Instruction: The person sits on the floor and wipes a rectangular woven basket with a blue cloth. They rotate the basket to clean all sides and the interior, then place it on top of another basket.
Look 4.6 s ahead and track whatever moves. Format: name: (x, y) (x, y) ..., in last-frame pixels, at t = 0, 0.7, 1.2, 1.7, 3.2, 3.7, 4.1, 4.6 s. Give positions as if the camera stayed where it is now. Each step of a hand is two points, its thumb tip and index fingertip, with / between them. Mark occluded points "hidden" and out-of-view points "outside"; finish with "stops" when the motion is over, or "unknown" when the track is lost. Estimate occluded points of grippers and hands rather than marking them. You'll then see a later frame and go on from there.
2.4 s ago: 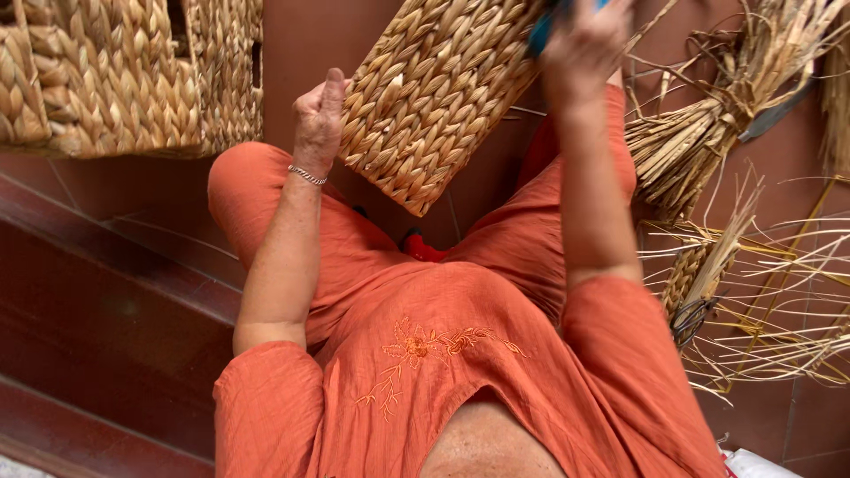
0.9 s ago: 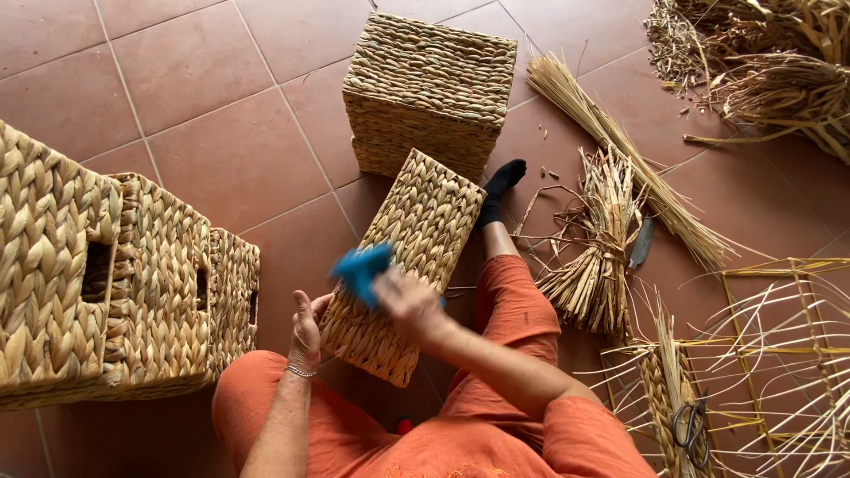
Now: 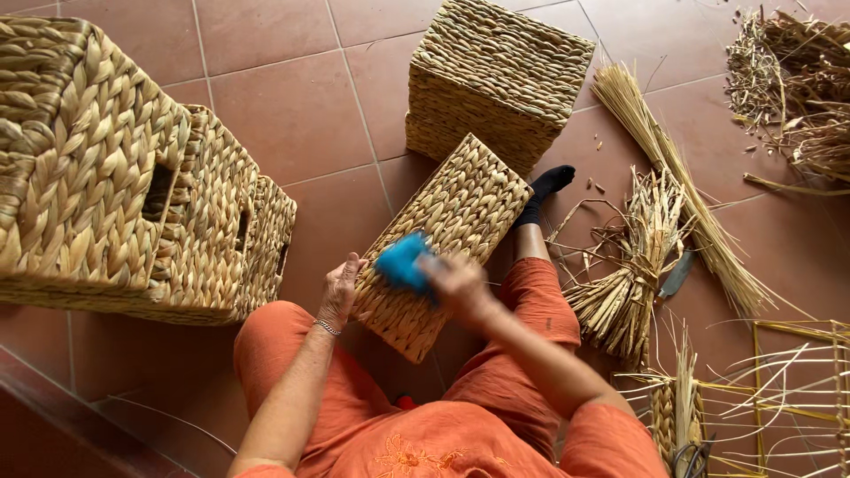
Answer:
rectangular woven basket: (441, 242) (438, 243) (433, 239) (413, 262) (437, 248) (450, 245) (438, 251) (439, 241)
blue cloth: (405, 263) (401, 247) (400, 306) (484, 230) (443, 220) (385, 273) (507, 193) (420, 299)
left hand: (350, 255)/(363, 262) (338, 257)/(362, 265) (334, 248)/(343, 263) (331, 254)/(327, 286) (365, 266)/(363, 274) (342, 268)/(371, 288) (387, 295)/(381, 291) (396, 292)/(389, 281)
right hand: (442, 269)/(428, 257) (423, 256)/(418, 242) (429, 331)/(415, 309) (504, 225)/(508, 215) (418, 252)/(461, 206) (428, 286)/(415, 272) (523, 206)/(516, 181) (450, 314)/(435, 301)

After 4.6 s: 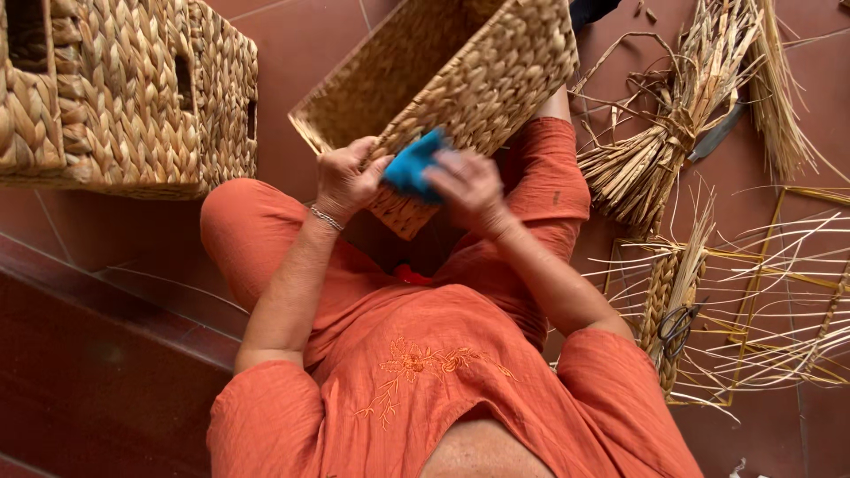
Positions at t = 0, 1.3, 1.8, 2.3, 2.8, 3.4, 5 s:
rectangular woven basket: (438, 93) (396, 137) (407, 138) (418, 134) (417, 143) (418, 138) (422, 128)
blue cloth: (416, 166) (525, 104) (412, 196) (386, 218) (502, 118) (509, 113) hidden
left hand: (388, 158)/(379, 145) (364, 195)/(357, 180) (314, 182)/(321, 175) (317, 181)/(320, 175) (322, 178)/(322, 176) (322, 174)/(321, 171) (361, 202)/(328, 188)
right hand: (450, 183)/(434, 168) (540, 128)/(538, 88) (447, 217)/(418, 199) (404, 246)/(379, 218) (528, 145)/(502, 108) (547, 119)/(518, 87) unknown

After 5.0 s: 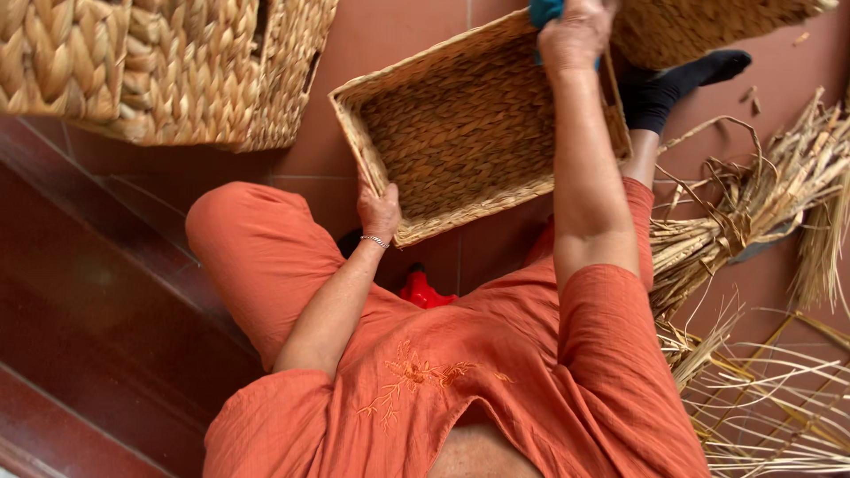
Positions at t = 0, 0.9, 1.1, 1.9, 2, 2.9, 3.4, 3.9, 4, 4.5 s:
rectangular woven basket: (478, 130) (505, 120) (504, 114) (504, 108) (507, 106) (472, 141) (465, 144) (460, 138) (459, 136) (480, 146)
blue cloth: hidden (497, 4) (362, 70) (361, 96) (353, 99) (488, 181) (607, 157) (450, 208) (516, 190) (611, 190)
left hand: (391, 184)/(362, 159) (387, 167)/(381, 150) (365, 173)/(387, 152) (345, 165)/(388, 147) (346, 165)/(388, 148) (380, 160)/(363, 147) (381, 157)/(362, 143) (393, 166)/(351, 140) (424, 205)/(407, 166) (429, 192)/(423, 196)

